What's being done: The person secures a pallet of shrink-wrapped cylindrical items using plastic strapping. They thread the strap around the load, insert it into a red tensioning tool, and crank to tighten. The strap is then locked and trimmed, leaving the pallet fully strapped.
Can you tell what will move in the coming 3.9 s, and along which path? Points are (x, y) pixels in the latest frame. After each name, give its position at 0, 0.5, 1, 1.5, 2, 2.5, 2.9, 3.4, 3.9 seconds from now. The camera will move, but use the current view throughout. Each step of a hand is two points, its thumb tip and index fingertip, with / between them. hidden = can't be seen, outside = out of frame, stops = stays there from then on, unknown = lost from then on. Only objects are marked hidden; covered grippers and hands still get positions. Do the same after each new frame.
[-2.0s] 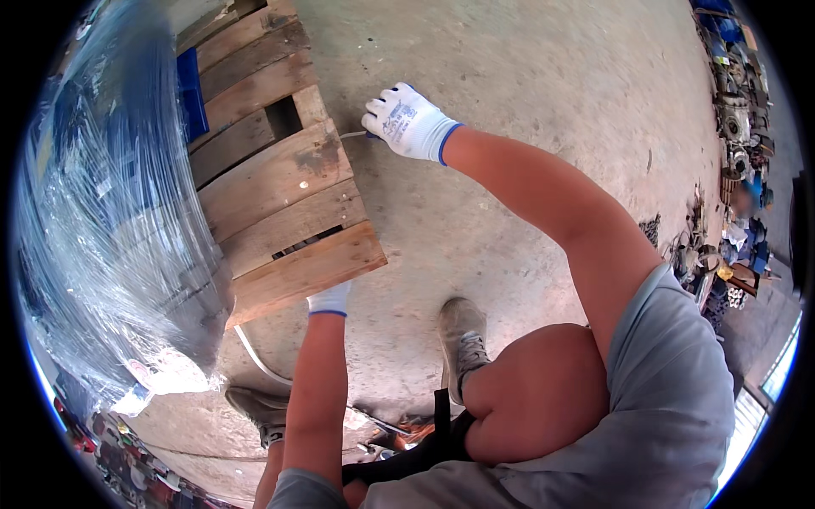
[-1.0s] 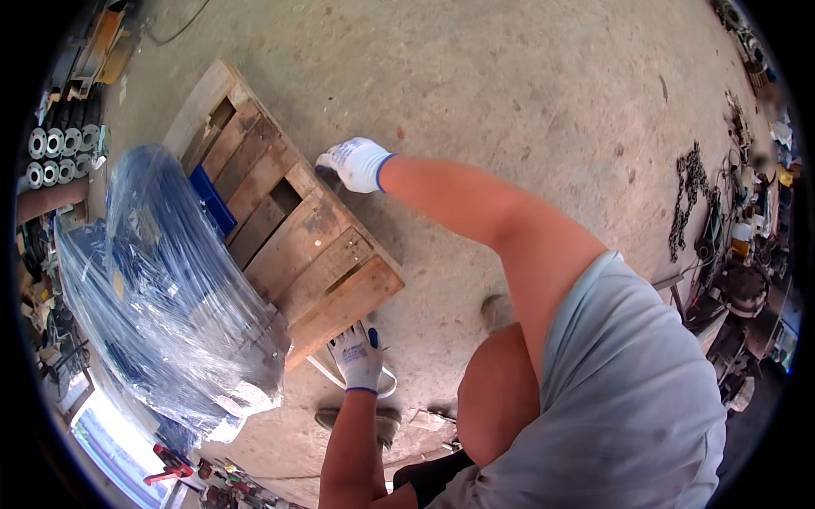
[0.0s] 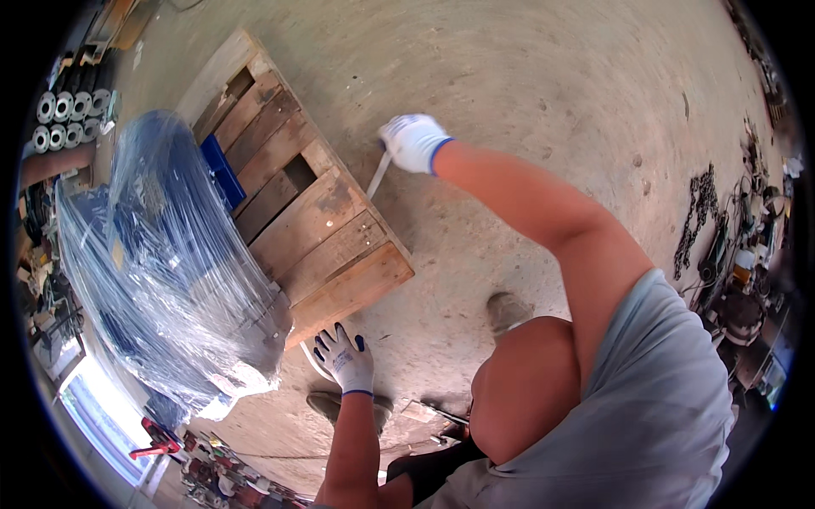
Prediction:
white plastic strap: (379, 174) (524, 118) (323, 254) (141, 412) (149, 393) (156, 365) (161, 354) (159, 374) (108, 412)
left hand: (359, 338)/(337, 325) (361, 410)/(352, 392) (278, 430)/(271, 422) (284, 449)/(282, 444) (196, 396)/(197, 389) (175, 333)/(189, 332) (180, 317)/(193, 318) (184, 334)/(187, 330) (81, 417)/(77, 403)
right hand: (394, 145)/(394, 144) (682, 65)/(682, 62) outside/(169, 40) (98, 415)/(88, 408) (116, 332)/(101, 321) (112, 337)/(99, 330) (114, 331)/(106, 323) (117, 345)/(109, 342) (120, 346)/(109, 337)

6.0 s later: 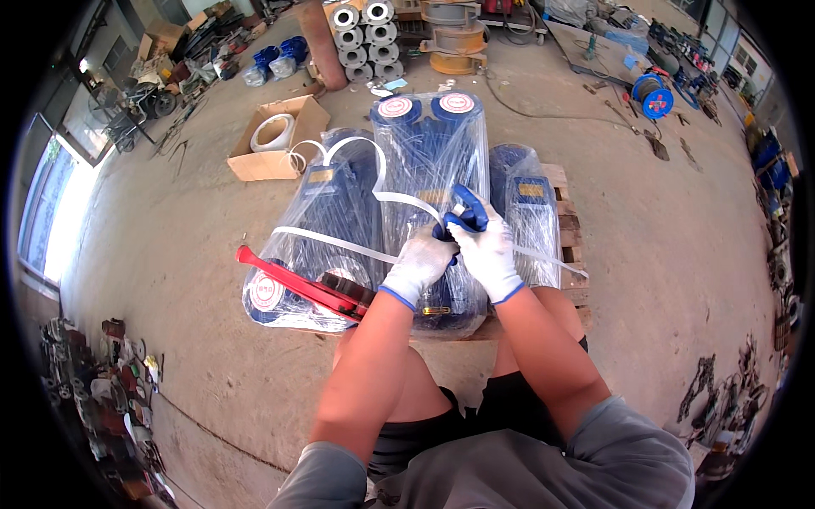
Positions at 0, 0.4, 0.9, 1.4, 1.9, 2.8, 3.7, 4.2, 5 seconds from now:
white plastic strap: (407, 200) (412, 202) (506, 243) (492, 222) (478, 239) (405, 210) (399, 216) (406, 200) (458, 163)
left hand: (457, 244)/(448, 240) (447, 231)/(443, 227) (431, 230)/(434, 225) (397, 212)/(398, 212) (398, 231)/(398, 227) (455, 239)/(445, 228) (451, 235)/(438, 227) (451, 250)/(429, 231) (217, 462)/(212, 454)
right hand: (451, 225)/(457, 192) (464, 219)/(474, 195) (636, 373)/(650, 375) (532, 483)/(550, 478) (549, 457)/(551, 457) (462, 240)/(462, 225) (460, 209)/(460, 201) (436, 222)/(436, 219) (518, 170)/(515, 168)

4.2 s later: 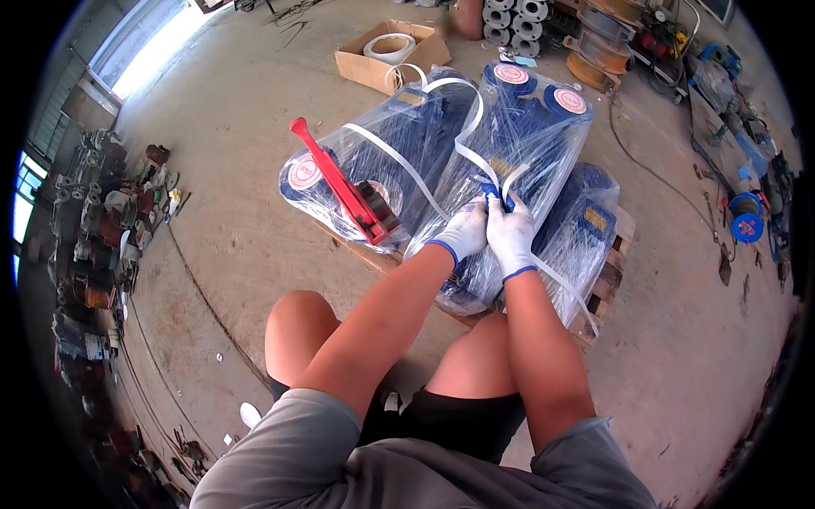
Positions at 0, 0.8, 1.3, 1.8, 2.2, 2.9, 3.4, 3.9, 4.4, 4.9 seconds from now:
white plastic strap: (478, 160) (543, 155) (360, 145) (180, 246) (189, 247) (204, 250) (399, 158) (442, 129) (463, 132) (439, 200)
left hand: (493, 229)/(484, 201) (178, 300)/(178, 291) (205, 389)/(195, 399) (204, 398)/(196, 404) (199, 396)/(182, 401) (195, 396)/(180, 401) (182, 385)/(180, 385) (194, 368)/(196, 373) (204, 315)/(206, 314) (337, 275)/(354, 268)
right hand: (493, 194)/(496, 193) (593, 192)/(592, 189) (420, 244)/(426, 231) (168, 331)/(172, 335) (166, 331)/(173, 334) (179, 331)/(185, 331) (450, 303)/(459, 295) (522, 255)/(533, 263) (450, 259)/(458, 247) (448, 218)/(462, 208)

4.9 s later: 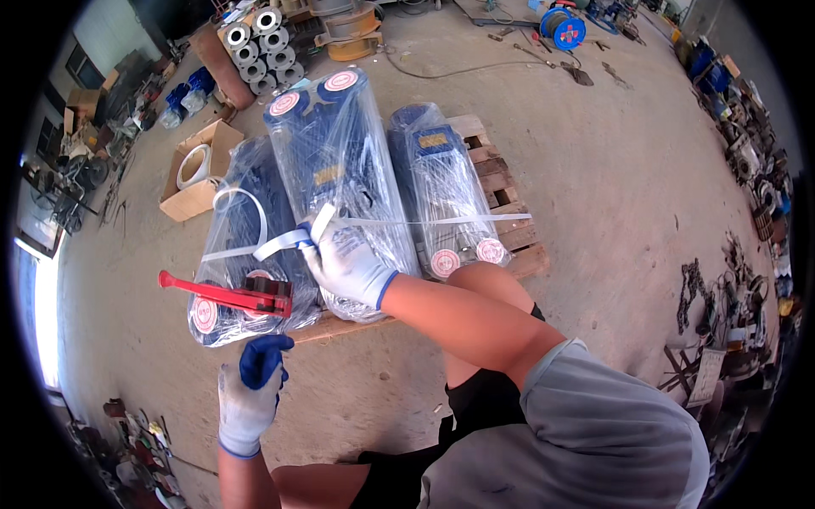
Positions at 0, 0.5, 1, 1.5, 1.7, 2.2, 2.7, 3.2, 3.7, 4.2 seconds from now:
white plastic strap: (283, 242) (365, 224) (269, 253) (264, 249) (237, 248) (317, 212) (340, 205) (311, 184) (316, 185) (318, 185)
left hand: (270, 366)/(275, 349) (280, 269)/(272, 259) (293, 257)/(285, 244) (283, 269)/(275, 271) (278, 251)/(267, 266) (375, 226)/(359, 217) (402, 209)/(397, 192) (345, 179)/(364, 169) (361, 187)/(372, 164) (363, 189)/(373, 171)
right hand: (301, 249)/(304, 231) (284, 256)/(289, 244) (293, 254)/(292, 236) (299, 270)/(294, 229) (328, 226)/(322, 199) (362, 212)/(353, 185) (394, 214)/(392, 199) (393, 181)/(397, 174) (396, 230)/(399, 223) (386, 219)/(394, 209)

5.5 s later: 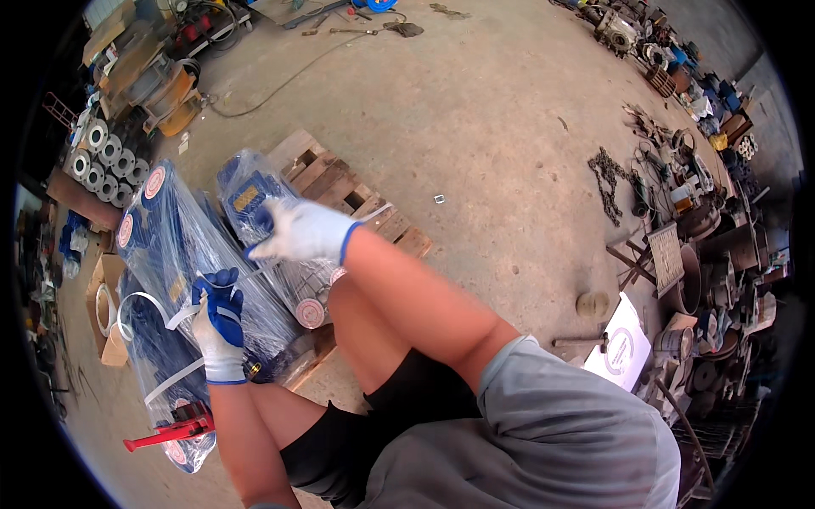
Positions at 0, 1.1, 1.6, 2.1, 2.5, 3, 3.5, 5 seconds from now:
white plastic strap: (182, 314) (190, 300) (196, 298) (203, 292) (202, 290) (191, 305) (192, 305) (206, 307)
small metal strap buckle: (439, 199) (463, 207) (167, 322) (185, 327) (188, 316) (184, 315) (212, 320) (237, 315)
left hand: (213, 282)/(216, 271) (232, 282)/(231, 276) (237, 279)/(245, 275) (239, 274)/(246, 260) (234, 273)/(241, 258) (219, 273)/(226, 261) (246, 285)/(248, 276) (259, 282)/(257, 275)
right hand: (264, 252)/(277, 207) (460, 218)/(463, 211) (243, 282)/(214, 244) (253, 288)/(233, 257) (244, 275)/(232, 263) (241, 270)/(224, 248) (239, 269)/(221, 244) (259, 294)/(260, 305)

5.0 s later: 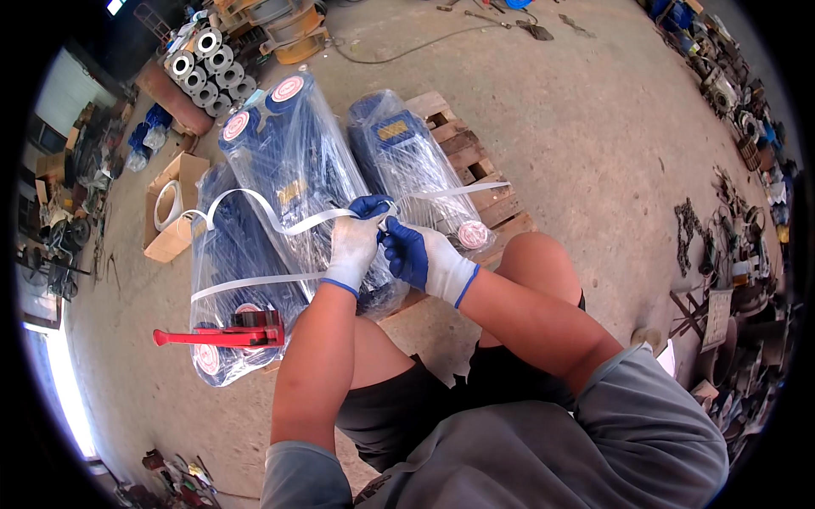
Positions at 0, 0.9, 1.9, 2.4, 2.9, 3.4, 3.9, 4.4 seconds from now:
white plastic strap: (321, 218) (324, 215) (326, 211) (323, 208) (382, 217) (369, 203) (362, 169) (339, 208)
small metal strap buckle: (383, 227) (385, 227) (388, 220) (384, 225) (362, 225) (340, 200) (302, 203) (322, 204)
left hand: (389, 210)/(386, 204) (388, 217)/(390, 206) (384, 219)/(383, 214) (382, 220)/(384, 218) (373, 217)/(378, 215) (337, 203)/(341, 191) (302, 207)/(301, 186) (319, 209)/(327, 198)
right hand: (390, 220)/(387, 231) (394, 224)/(390, 233) (393, 227)/(384, 235) (391, 268)/(393, 231) (386, 253)/(386, 221) (401, 216)/(411, 193) (396, 179)/(392, 157) (354, 210)/(352, 181)

